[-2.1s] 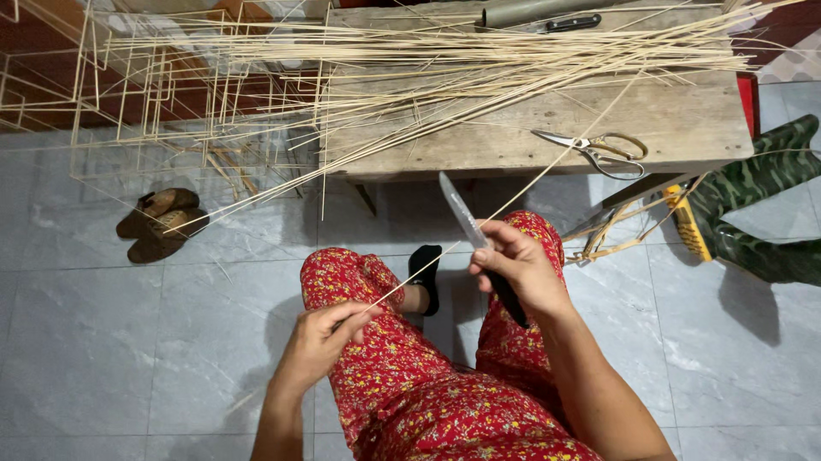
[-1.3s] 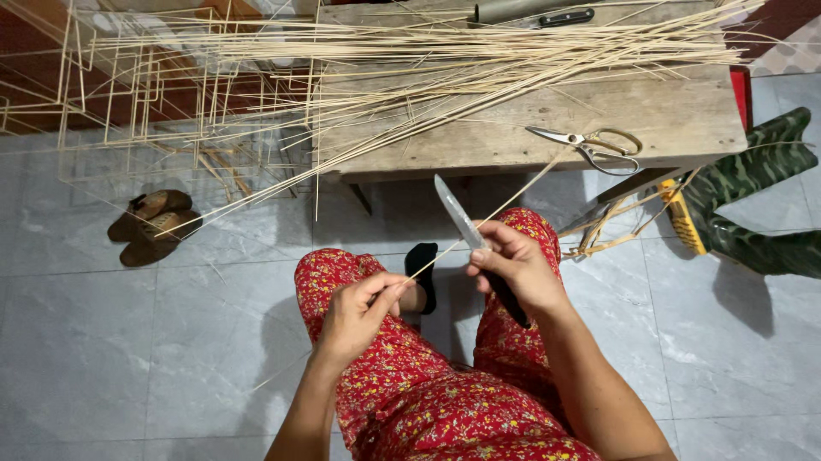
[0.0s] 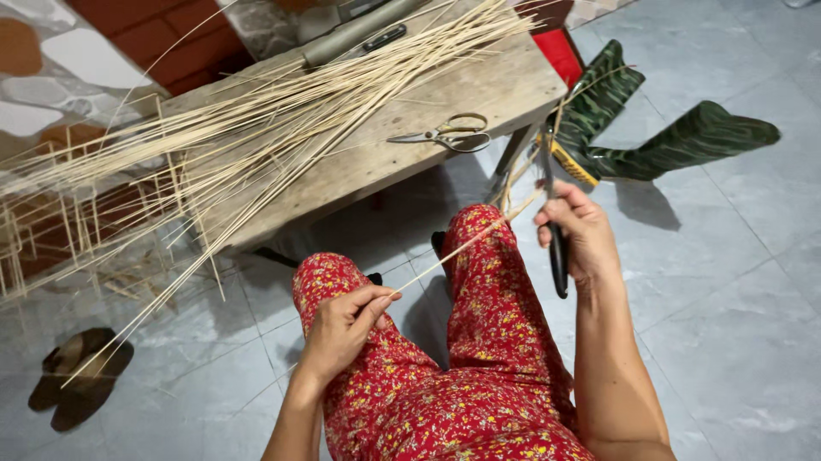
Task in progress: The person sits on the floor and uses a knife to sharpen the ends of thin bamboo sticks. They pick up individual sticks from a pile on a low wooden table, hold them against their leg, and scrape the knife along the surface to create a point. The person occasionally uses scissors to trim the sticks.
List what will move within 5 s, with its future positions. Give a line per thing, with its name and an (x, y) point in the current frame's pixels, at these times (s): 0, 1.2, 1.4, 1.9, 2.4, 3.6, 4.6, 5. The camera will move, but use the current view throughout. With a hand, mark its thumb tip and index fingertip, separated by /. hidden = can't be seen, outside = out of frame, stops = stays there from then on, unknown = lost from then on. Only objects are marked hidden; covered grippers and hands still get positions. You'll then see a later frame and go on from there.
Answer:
black-handled knife: (553, 215) (492, 281) (499, 275) (555, 248) (515, 269) (498, 276) (493, 277) (526, 259)
thin bamboo stick: (417, 278) (459, 258) (463, 257) (444, 270) (473, 248) (496, 231) (524, 214) (509, 226)
left hand: (382, 299)/(392, 296) (445, 270)/(445, 271) (443, 274)/(444, 276) (423, 282)/(425, 284) (441, 270)/(442, 272) (440, 270)/(441, 272) (442, 263)/(443, 261) (431, 260)/(432, 262)
right hand: (550, 201)/(544, 188) (480, 270)/(469, 250) (491, 262)/(480, 245) (551, 228)/(544, 205) (504, 251)/(495, 229) (488, 262)/(476, 244) (482, 266)/(468, 243) (519, 240)/(510, 225)

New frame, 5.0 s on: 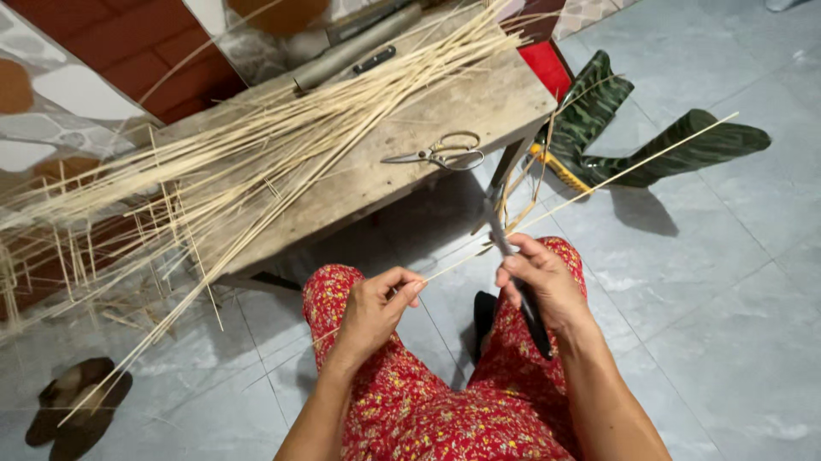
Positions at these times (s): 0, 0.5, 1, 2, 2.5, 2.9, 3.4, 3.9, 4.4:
black-handled knife: (516, 275) (482, 285) (483, 291) (460, 324) (492, 315) (460, 332) (470, 319) (488, 304) (458, 328)
thin bamboo stick: (495, 245) (493, 227) (501, 235) (497, 265) (492, 268) (490, 277) (479, 271) stops
left hand: (419, 283)/(420, 284) (417, 273)/(417, 271) (420, 283)/(420, 283) (423, 310)/(424, 310) (408, 322)/(412, 319) (414, 324)/(413, 320) (412, 330)/(414, 326) (403, 333)/(403, 330) (415, 320)/(418, 313)
right hand: (507, 258)/(497, 242) (470, 271)/(459, 247) (470, 275)/(459, 258) (453, 316)/(437, 294) (482, 302)/(467, 275) (451, 324)/(435, 298) (464, 312)/(451, 294) (479, 293)/(470, 276) (451, 321)/(434, 295)

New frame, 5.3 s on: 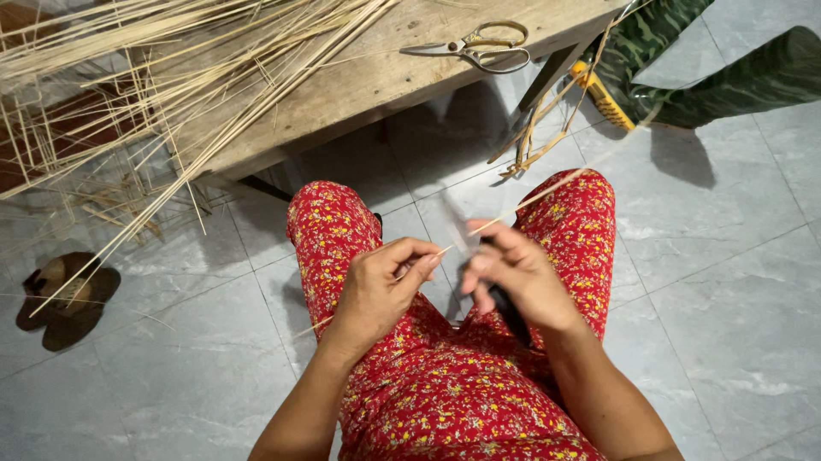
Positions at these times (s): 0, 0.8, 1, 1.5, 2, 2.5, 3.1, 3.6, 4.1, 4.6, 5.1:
black-handled knife: (484, 269) (468, 275) (504, 254) (477, 272) (487, 265) (457, 277) (490, 258) (504, 249) (486, 264) (463, 276) (470, 267)
thin bamboo stick: (495, 220) (490, 222) (486, 222) (488, 224) (484, 220) (480, 222) (476, 219) (489, 211) (489, 210) (493, 209) (487, 199)
left hand: (434, 260)/(434, 256) (429, 258)/(431, 259) (423, 258)/(425, 255) (423, 257)/(424, 257) (425, 254)/(426, 253) (419, 256)/(420, 255) stops
right hand: (478, 259)/(463, 232) (463, 267)/(447, 244) (495, 236)/(481, 217) (469, 263)/(454, 236) (479, 251)/(465, 224) (450, 269)/(434, 244) (479, 238)/(465, 220) (497, 232)/(487, 201) (476, 247)/(463, 219) (454, 265)/(439, 236) (458, 255)/(444, 228)

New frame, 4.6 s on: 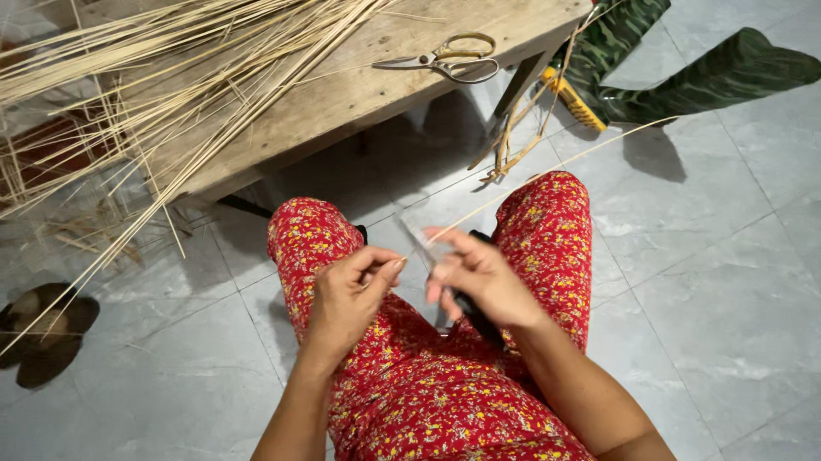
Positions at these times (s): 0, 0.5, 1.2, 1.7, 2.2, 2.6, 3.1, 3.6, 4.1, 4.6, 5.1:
black-handled knife: (448, 279) (454, 270) (488, 244) (491, 242) (473, 251) (465, 267) (462, 259) (468, 254) (527, 226) (455, 267) (460, 255)
thin bamboo stick: (475, 211) (468, 202) (483, 201) (470, 205) (478, 195) (477, 189) (463, 206) (465, 209) (443, 210) (425, 204) (416, 233)
left hand: (396, 264)/(396, 263) (399, 259)/(399, 259) (389, 259)/(392, 258) (368, 269)/(372, 273) (399, 259)/(394, 249) (392, 267)/(396, 270) (362, 288)/(374, 293) (365, 295)/(373, 282) (378, 266)/(389, 265) (391, 258)/(399, 254) (390, 262)/(399, 259)
right hand: (438, 268)/(422, 240) (441, 258)/(427, 232) (477, 220)/(467, 197) (482, 217)/(474, 196) (463, 233)/(453, 212) (450, 250)/(438, 222) (452, 244)/(439, 221) (457, 240)/(447, 220) (522, 206)/(510, 191) (442, 270)/(440, 200) (449, 258)/(435, 217)

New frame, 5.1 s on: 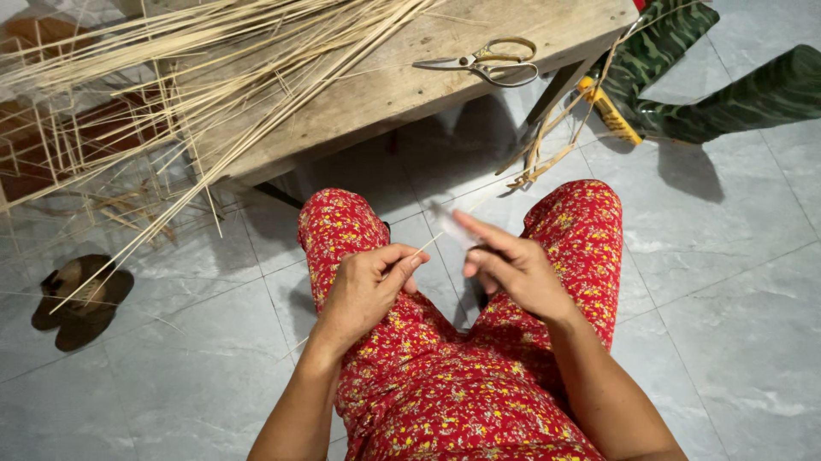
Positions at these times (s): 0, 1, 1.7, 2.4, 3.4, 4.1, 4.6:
black-handled knife: (485, 256) (574, 238) (524, 216) (594, 225) (516, 236) (644, 208) (497, 226)
thin bamboo stick: (443, 232) (431, 239) (425, 217) (433, 215) (443, 235) (379, 237) (459, 193)
left hand: (415, 259)/(423, 257) (360, 282)/(369, 282) (379, 257)/(387, 247) (306, 285)/(318, 278) (367, 290)/(376, 278) (306, 291)/(319, 284) (383, 262)/(397, 260)
right hand: (474, 259)/(462, 217) (571, 208)/(565, 171) (531, 192)/(519, 169) (597, 177)/(597, 153) (515, 214)/(506, 196) (653, 179)/(665, 155) (477, 212)/(469, 192)

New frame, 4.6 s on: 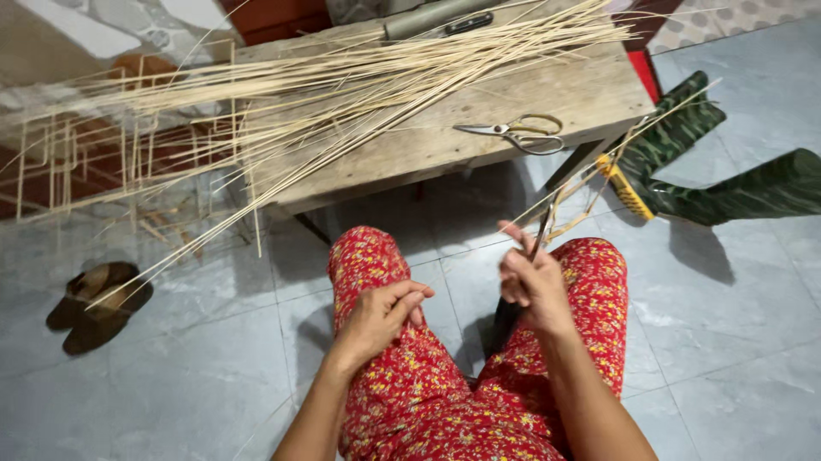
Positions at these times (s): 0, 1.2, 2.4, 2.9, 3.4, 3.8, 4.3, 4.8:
black-handled knife: (527, 271) (599, 220) (582, 216) (581, 217) (582, 216) (578, 218) (565, 214) (560, 217)
thin bamboo stick: (494, 237) (527, 135) (509, 147) (515, 130) (515, 132) (525, 132) stops
left hand: (417, 294)/(429, 294) (523, 142)/(527, 133) (493, 170)/(491, 158) (501, 146)/(501, 139) (499, 148)/(497, 138) (456, 137)/(455, 124) (399, 134)/(395, 128) (395, 114)/(391, 113)
right hand: (509, 256)/(502, 238) (607, 185)/(592, 191) (580, 184)/(569, 184) (578, 183)/(568, 184) (579, 184)/(569, 185) (575, 182)/(563, 194) (556, 185)/(547, 186) (551, 185)/(543, 186)

